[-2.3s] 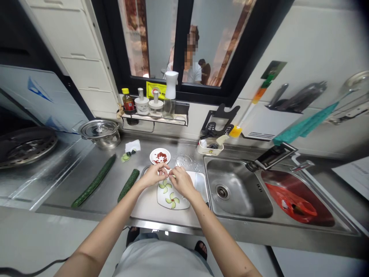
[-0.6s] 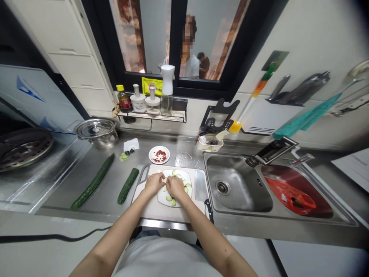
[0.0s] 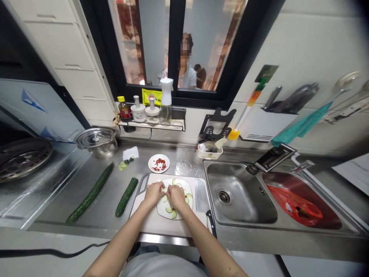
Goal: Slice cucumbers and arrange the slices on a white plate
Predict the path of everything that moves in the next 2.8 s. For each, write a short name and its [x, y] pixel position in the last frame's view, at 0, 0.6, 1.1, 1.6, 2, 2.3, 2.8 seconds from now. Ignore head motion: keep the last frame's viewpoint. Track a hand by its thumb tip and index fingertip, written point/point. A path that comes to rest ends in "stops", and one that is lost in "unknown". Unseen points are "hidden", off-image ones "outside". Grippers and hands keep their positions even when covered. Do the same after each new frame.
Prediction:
left hand: [163, 192]/[164, 189] [161, 192]/[162, 189] [156, 203]/[155, 198] [159, 204]/[157, 198] [162, 206]/[161, 202] [162, 208]/[160, 203] [161, 205]/[160, 200]
right hand: [168, 191]/[169, 193] [178, 195]/[177, 197] [199, 211]/[195, 213] [193, 216]/[193, 216] [187, 211]/[190, 211] [188, 212]/[190, 210] [189, 208]/[191, 207]

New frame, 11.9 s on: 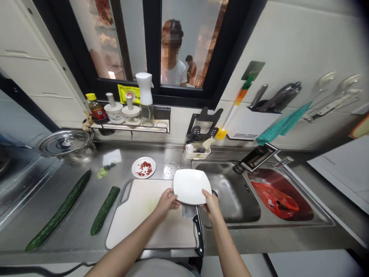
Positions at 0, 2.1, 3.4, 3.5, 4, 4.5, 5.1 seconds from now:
empty white square plate: [192, 186] [171, 168] stops
short cut cucumber: [105, 209] [105, 209] [105, 209] [105, 209] [103, 206] [103, 206] [127, 205]
left hand: [180, 193]/[177, 193] [162, 175]/[161, 175] [134, 184]/[132, 179] [125, 187]/[124, 183] [112, 201]/[106, 194] [111, 204]/[107, 198] [134, 206]/[133, 194]

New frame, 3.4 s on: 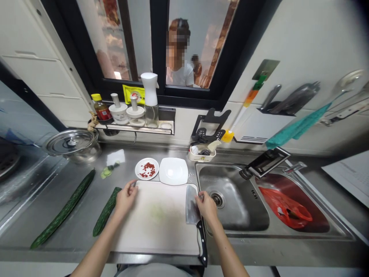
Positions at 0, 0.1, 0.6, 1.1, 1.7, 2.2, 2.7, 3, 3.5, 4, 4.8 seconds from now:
short cut cucumber: [107, 212] [107, 212] [106, 207] [105, 208] [129, 208] [136, 215] [140, 215] stops
kitchen knife with black handle: [195, 218] [195, 218] [195, 218] [196, 218] [198, 217] [185, 209] [171, 205] [167, 208] [163, 210] [162, 212] [166, 222]
left hand: [136, 186]/[135, 181] [128, 189]/[127, 184] [115, 202]/[109, 195] [113, 205]/[109, 198] [136, 209]/[136, 196] [141, 217]/[144, 204] [150, 212]/[151, 201] [151, 209]/[153, 202] [151, 210]/[154, 203] stops
right hand: [197, 196]/[198, 195] [199, 204]/[201, 205] [197, 222]/[202, 224] [196, 225]/[201, 226] [200, 221]/[201, 218] [186, 212]/[185, 211] [172, 212]/[173, 208] [170, 214]/[171, 216] [169, 217]/[169, 216] [168, 220]/[167, 219] [175, 235]/[171, 231]

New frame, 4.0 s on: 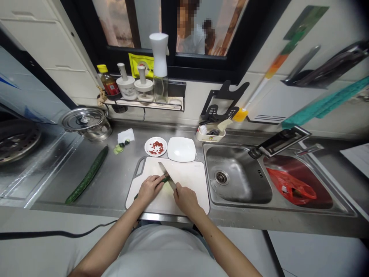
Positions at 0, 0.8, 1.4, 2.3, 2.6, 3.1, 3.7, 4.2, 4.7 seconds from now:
kitchen knife with black handle: [172, 183] [176, 192] [171, 184] [168, 181] [172, 185] [170, 183] [173, 187] [171, 185] [169, 181]
right hand: [178, 190]/[177, 189] [184, 202]/[180, 199] [177, 192]/[175, 191] [174, 188]/[172, 187] [177, 192]/[175, 191] [175, 189]/[173, 188] [179, 195]/[176, 193] [177, 192]/[175, 191] [174, 188]/[173, 187]

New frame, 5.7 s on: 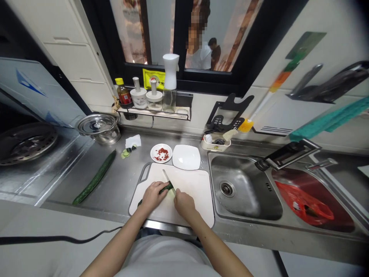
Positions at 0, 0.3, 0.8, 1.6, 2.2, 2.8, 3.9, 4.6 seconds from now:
kitchen knife with black handle: [174, 189] [178, 187] [181, 188] [185, 192] [186, 190] [185, 191] [180, 189] [176, 190]
round cucumber slice: hidden hidden [170, 178] [154, 171] [155, 167] stops
left hand: [167, 190]/[170, 184] [165, 186]/[167, 183] [165, 179]/[164, 173] [154, 170]/[153, 170] [152, 168]/[153, 166] [153, 167]/[153, 166] [164, 185]/[168, 181] [164, 185]/[168, 182]
right hand: [179, 196]/[177, 195] [182, 193]/[180, 190] [185, 195]/[183, 186] [191, 199]/[189, 191] [191, 197]/[189, 196] [190, 198]/[190, 201] [184, 195]/[184, 198] [181, 196]/[180, 197]

